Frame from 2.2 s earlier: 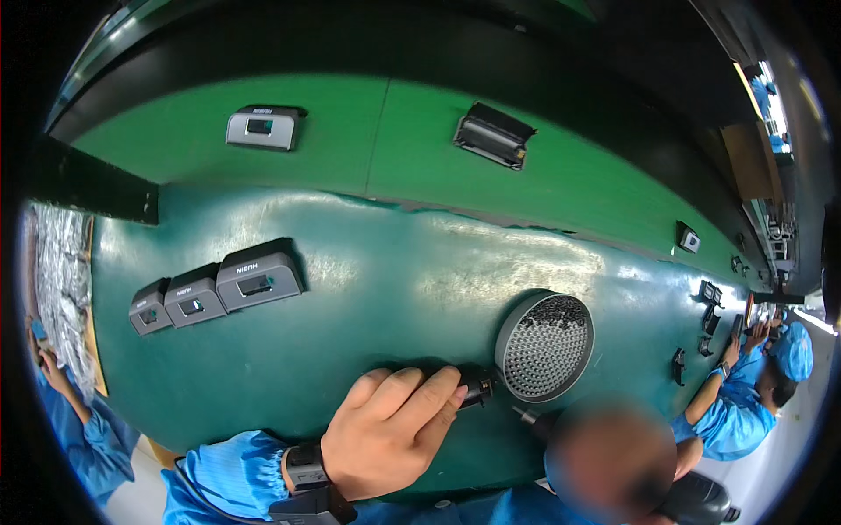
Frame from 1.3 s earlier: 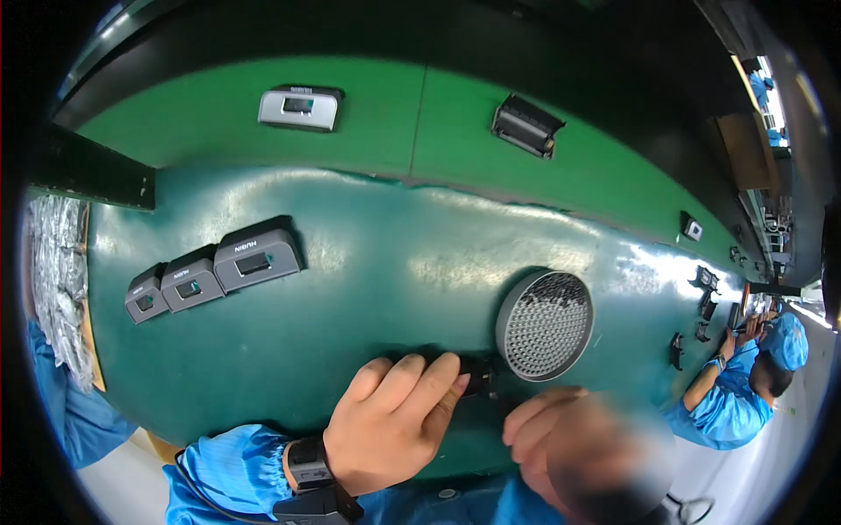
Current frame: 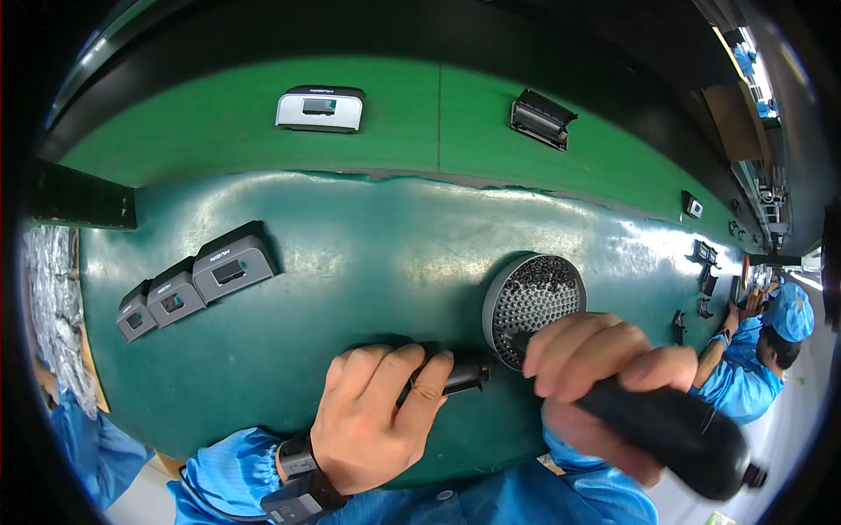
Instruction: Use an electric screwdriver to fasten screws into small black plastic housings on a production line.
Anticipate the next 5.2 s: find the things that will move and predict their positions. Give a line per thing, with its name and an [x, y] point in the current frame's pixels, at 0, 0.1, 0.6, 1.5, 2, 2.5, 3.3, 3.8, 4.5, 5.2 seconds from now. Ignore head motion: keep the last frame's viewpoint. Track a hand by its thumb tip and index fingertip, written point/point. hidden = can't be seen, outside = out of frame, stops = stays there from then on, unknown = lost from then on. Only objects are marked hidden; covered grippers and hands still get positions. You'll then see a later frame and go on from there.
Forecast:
black electric screwdriver: [644, 417] [622, 436] [594, 461] [646, 396] [648, 399] [547, 473] [659, 415] [617, 463] [610, 466] [644, 447]
black and grey plastic housing: [444, 375] [435, 373] [438, 371] [439, 371] [432, 373] [444, 369] [445, 377] [501, 473] [435, 422] [433, 385]
left hand: [428, 405]/[443, 360] [422, 405]/[435, 360] [416, 403]/[431, 360] [426, 405]/[438, 358] [428, 412]/[420, 361] [423, 415]/[423, 365] [402, 390]/[411, 365] [478, 515]/[471, 449] [395, 423]/[403, 404] [468, 449]/[471, 436]
right hand: [652, 485]/[653, 362] [603, 499]/[621, 377] outside/[614, 450] [661, 470]/[674, 353] [676, 474]/[684, 354] outside/[582, 456] [705, 439]/[682, 374] [472, 505]/[532, 438] [534, 505]/[571, 410] [709, 479]/[691, 413]

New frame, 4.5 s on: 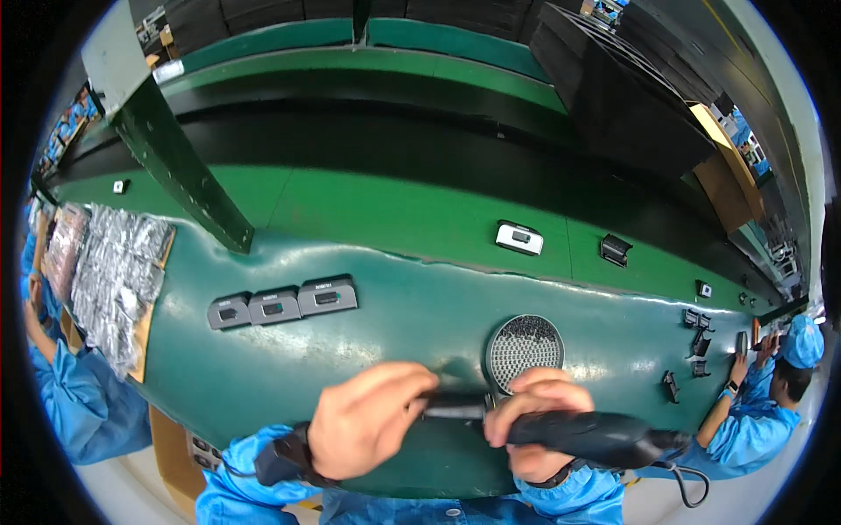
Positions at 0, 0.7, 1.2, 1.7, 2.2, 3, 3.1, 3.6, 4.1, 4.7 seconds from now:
black electric screwdriver: [578, 434] [610, 430] [601, 431] [595, 434] [567, 419] [499, 424] [498, 422] [502, 415] [593, 376] [575, 368]
black and grey plastic housing: [453, 406] [454, 397] [457, 388] [453, 395] [451, 400] [453, 393] [453, 392] [455, 391] [451, 398] [447, 399]
left hand: [425, 409]/[435, 384] [475, 452]/[478, 433] [475, 455]/[473, 413] [468, 451]/[470, 433] [444, 437]/[454, 384] [442, 423]/[455, 388] [442, 423]/[455, 387] [439, 423]/[452, 384] [429, 431]/[449, 381] [423, 431]/[443, 383]
right hand: [521, 468]/[544, 390] [679, 452]/[639, 393] [667, 462]/[634, 398] [666, 463]/[638, 399] [633, 471]/[594, 383] [527, 500]/[518, 393] [522, 505]/[512, 395] [528, 497]/[500, 387] [643, 435]/[620, 342] [618, 428]/[587, 334]

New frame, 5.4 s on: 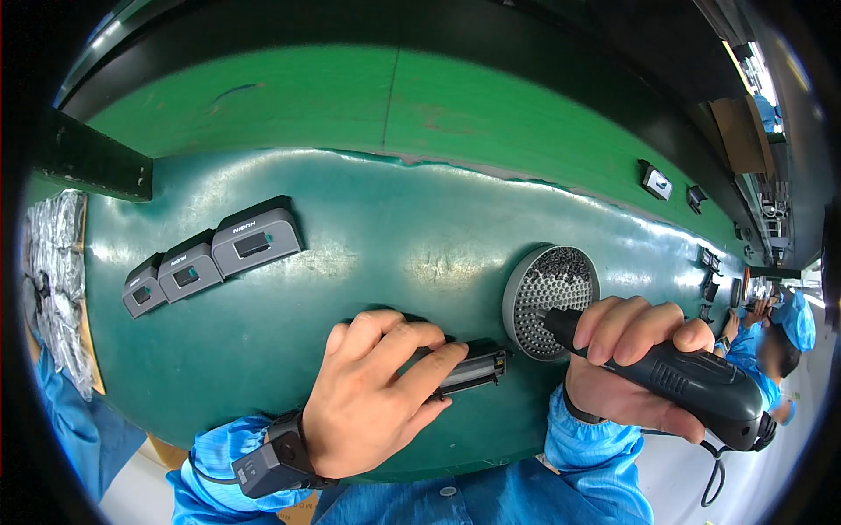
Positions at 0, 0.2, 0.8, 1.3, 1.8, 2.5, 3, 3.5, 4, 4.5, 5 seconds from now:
black electric screwdriver: [657, 371] [657, 368] [655, 424] [579, 472] [575, 476] [635, 439] [619, 444] [583, 476] [537, 505] [729, 326] [715, 331]
black and grey plastic housing: [463, 367] [464, 369] [491, 362] [500, 356] [501, 354] [490, 357] [491, 354] [499, 356] [432, 312] [393, 81] [455, 75]
black and grey plastic housing: [256, 239] [256, 239] [256, 239] [256, 239] [256, 239] [256, 239] [256, 239] [256, 239] [256, 239] [241, 213] [229, 189]
left hand: [434, 411]/[457, 356] [435, 410]/[458, 354] [453, 408]/[479, 355] [460, 403]/[489, 350] [458, 401]/[486, 349] [472, 425]/[467, 408] [476, 426]/[489, 378] [455, 399]/[476, 354] [442, 386]/[467, 350] [429, 128]/[442, 58] [250, 223]/[195, 203]
right hand: [690, 452]/[698, 326] [693, 451]/[697, 325] [699, 506]/[715, 401] outside/[607, 464] outside/[599, 462] [699, 486]/[684, 410] [683, 502]/[672, 416] outside/[596, 457] [487, 493]/[499, 460] [740, 352]/[729, 291] [738, 358]/[725, 300]

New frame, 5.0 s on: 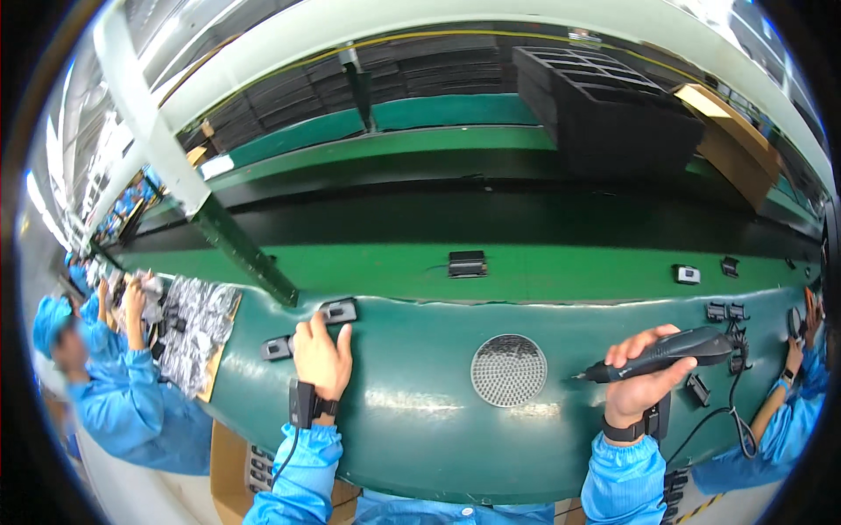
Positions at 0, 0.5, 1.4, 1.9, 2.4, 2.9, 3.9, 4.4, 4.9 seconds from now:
black electric screwdriver: [657, 356] [634, 340] [638, 335] [654, 333] [643, 402] [613, 408] [595, 424] [567, 385] [556, 379]
black and grey plastic housing: [336, 312] [358, 309] [451, 395] [449, 410] [465, 435] [463, 431] [460, 422] [470, 430] [472, 434]
left hand: [344, 331]/[319, 316] [332, 321]/[319, 299] [452, 422]/[469, 405] [438, 426]/[450, 411] [455, 460]/[469, 440] [503, 448]/[507, 423] [483, 472]/[499, 447] [468, 452]/[474, 434] [456, 455]/[473, 430]
right hand: [699, 365]/[660, 327] [667, 339]/[631, 319] [656, 334]/[628, 316] [661, 341]/[638, 314] [690, 437]/[663, 360] [683, 405]/[643, 362] [677, 420]/[615, 373] [601, 429]/[595, 347] [581, 423]/[573, 343]

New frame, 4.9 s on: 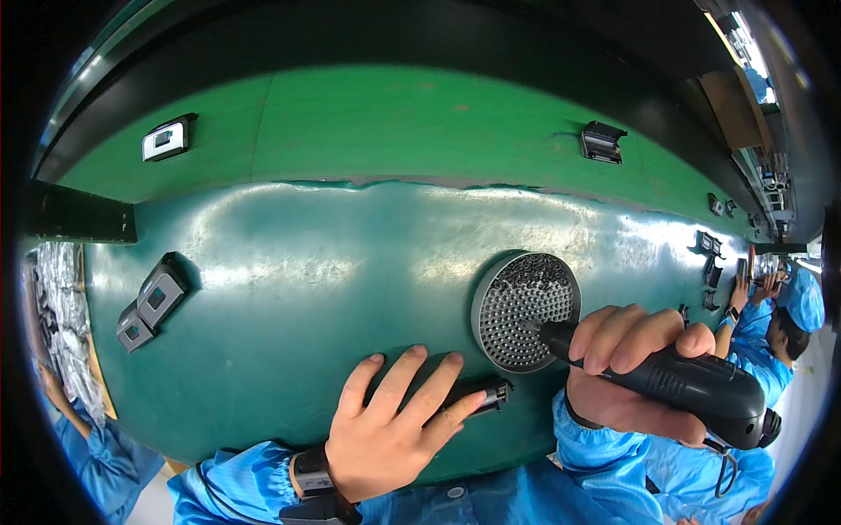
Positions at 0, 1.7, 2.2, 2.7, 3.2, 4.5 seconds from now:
black electric screwdriver: [657, 375] [635, 481] [616, 473] [613, 474] [669, 390] [605, 464]
left hand: [449, 425]/[474, 395] [442, 416]/[465, 392] [442, 418]/[468, 391] [443, 419]/[468, 390] [442, 419]/[464, 380] [443, 420]/[449, 385]
right hand: [693, 453]/[699, 331] outside/[645, 467] outside/[631, 466] outside/[624, 463] [686, 473]/[707, 360] outside/[640, 464]

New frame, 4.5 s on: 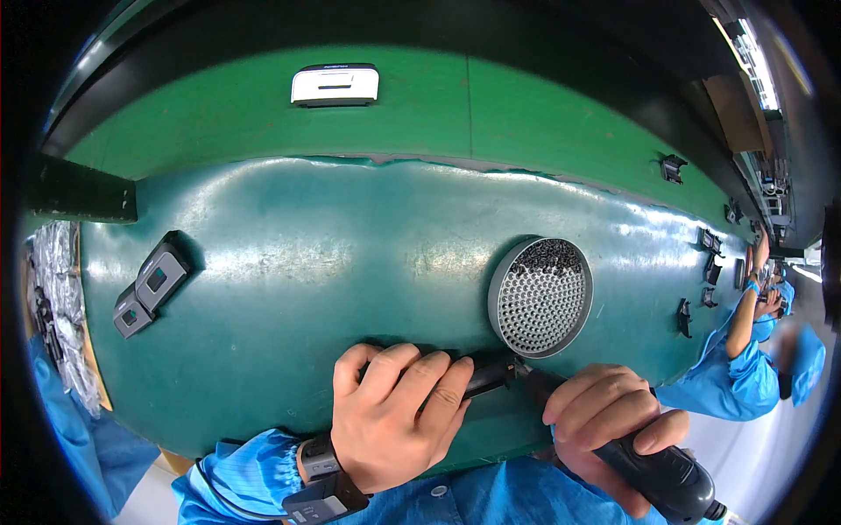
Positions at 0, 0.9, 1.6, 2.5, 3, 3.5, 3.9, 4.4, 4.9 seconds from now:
black electric screwdriver: [624, 446] [680, 352] [675, 350] [650, 450] [590, 470] [578, 477] [657, 436] [676, 347] [672, 326]
left hand: [454, 407]/[463, 370] [451, 408]/[460, 370] [452, 411]/[464, 368] [455, 412]/[471, 368] [452, 411]/[472, 365] [455, 406]/[474, 363] [454, 413]/[467, 372] [457, 425]/[467, 356] [465, 429]/[472, 373]
right hand: outside/[660, 443] [713, 432]/[724, 314] [704, 428]/[704, 314] [682, 524]/[703, 432] outside/[621, 458] outside/[589, 464] [688, 499]/[703, 402] [715, 415]/[705, 303] [734, 384]/[715, 286]

